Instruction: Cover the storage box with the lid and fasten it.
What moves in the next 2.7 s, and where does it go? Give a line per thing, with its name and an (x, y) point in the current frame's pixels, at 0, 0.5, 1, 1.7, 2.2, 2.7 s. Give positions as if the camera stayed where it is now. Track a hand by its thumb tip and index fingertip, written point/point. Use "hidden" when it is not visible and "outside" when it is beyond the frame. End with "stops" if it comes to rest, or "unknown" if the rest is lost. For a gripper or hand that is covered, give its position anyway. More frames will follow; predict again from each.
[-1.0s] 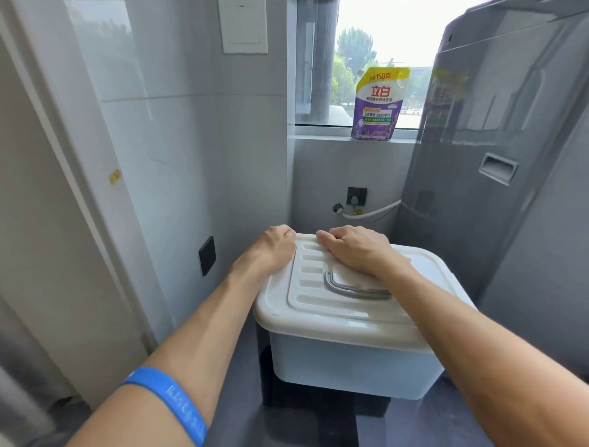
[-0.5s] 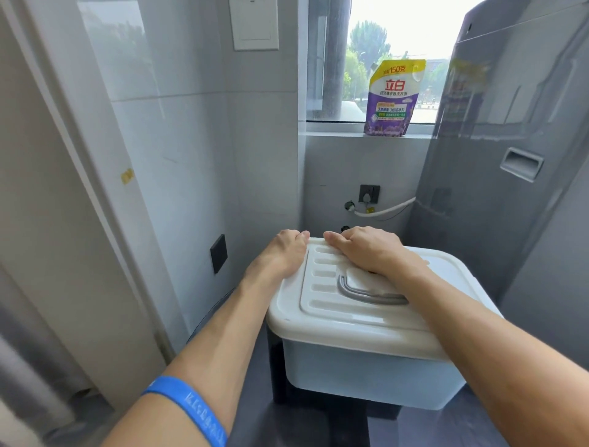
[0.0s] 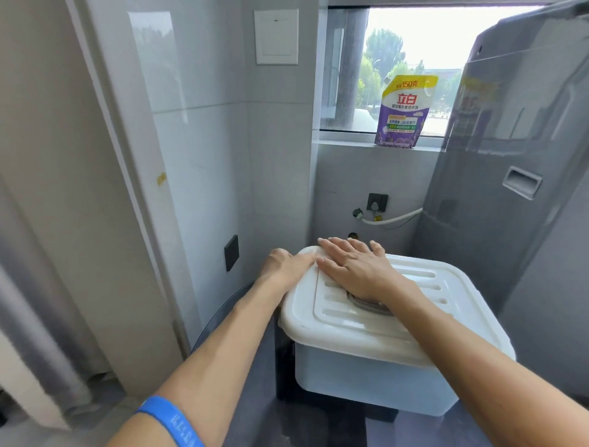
white plastic box lid: (391, 300) (395, 300) (399, 301) (372, 304) (369, 308) (375, 311)
storage box side latch: hidden (286, 273) (282, 277) (275, 282) stops
left hand: (318, 249)/(304, 271) (312, 276)/(281, 293) (304, 266)/(291, 287) (462, 330)/(452, 290) (466, 331)/(447, 290) (375, 347)/(365, 308)
right hand: (321, 257)/(322, 237) (320, 256)/(320, 239) (329, 264)/(323, 244) (457, 302)/(447, 327) (469, 299)/(500, 324) (450, 346)/(448, 321)

